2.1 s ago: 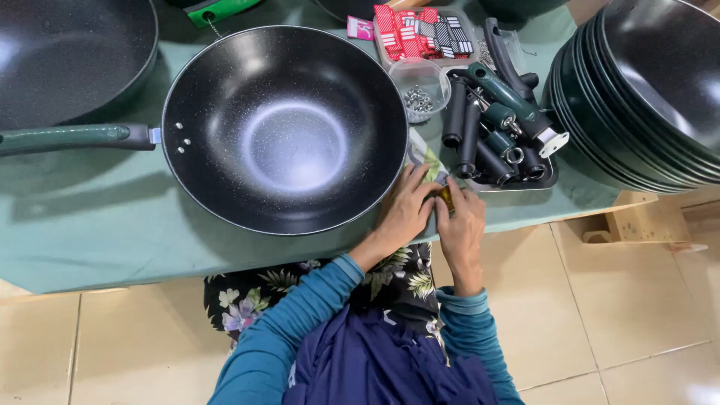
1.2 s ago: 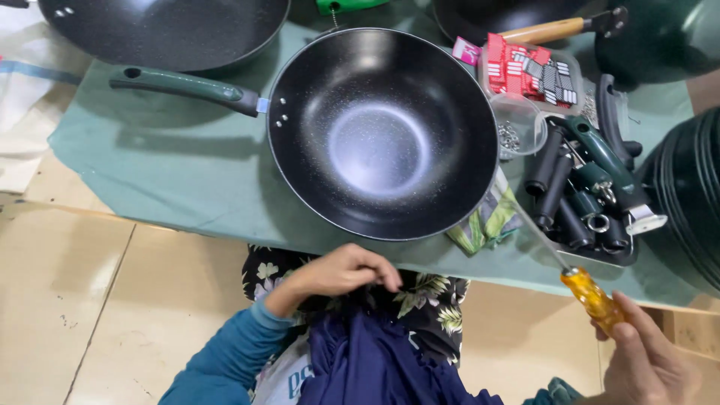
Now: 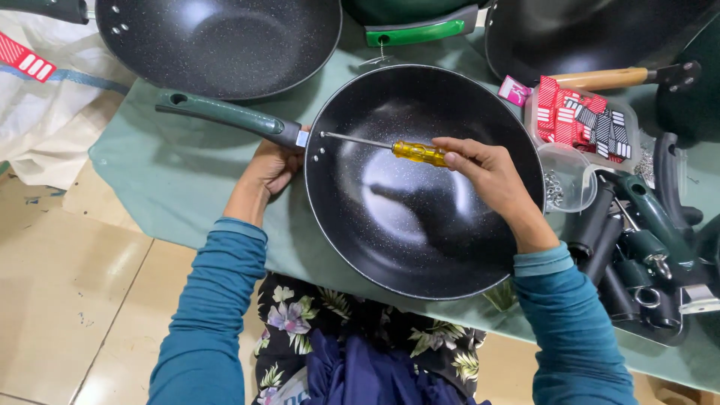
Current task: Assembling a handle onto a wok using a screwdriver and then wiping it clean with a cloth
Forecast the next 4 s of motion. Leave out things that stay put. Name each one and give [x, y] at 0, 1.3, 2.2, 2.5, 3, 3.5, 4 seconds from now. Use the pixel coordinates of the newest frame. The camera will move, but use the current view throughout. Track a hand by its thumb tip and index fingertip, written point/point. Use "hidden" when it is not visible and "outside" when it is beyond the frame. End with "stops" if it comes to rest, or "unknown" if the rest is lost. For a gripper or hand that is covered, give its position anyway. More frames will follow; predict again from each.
right hand: [445, 154]/[436, 139] [444, 167]/[444, 134] [449, 170]/[448, 149] [460, 151]/[450, 147] [456, 153]/[449, 150] stops

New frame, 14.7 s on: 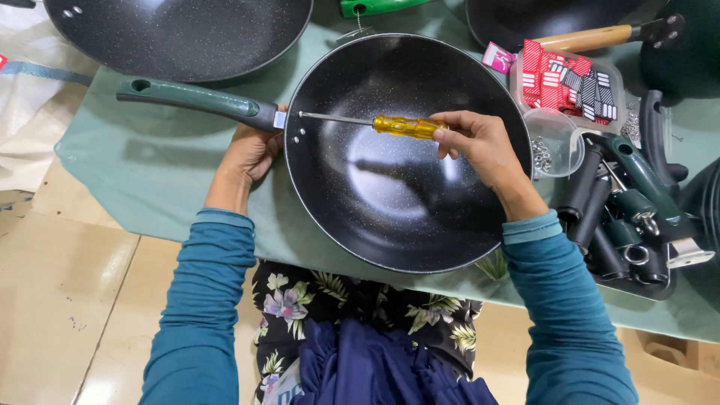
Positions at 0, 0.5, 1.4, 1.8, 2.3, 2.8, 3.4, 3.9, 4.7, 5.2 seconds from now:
yellow-handled screwdriver: [384, 124] [385, 125] [388, 132] [388, 132] [385, 133] [384, 134] [384, 135] [384, 139] stops
left hand: [296, 120]/[288, 103] [296, 125]/[290, 107] [288, 142]/[288, 125] stops
right hand: [434, 134]/[433, 118] [432, 136]/[432, 120] [439, 136]/[437, 121] [437, 137]/[435, 122] [442, 142]/[436, 118] [439, 148]/[439, 126] [440, 145]/[439, 124] [436, 150]/[434, 132] [437, 143]/[434, 133] [434, 144]/[431, 139]

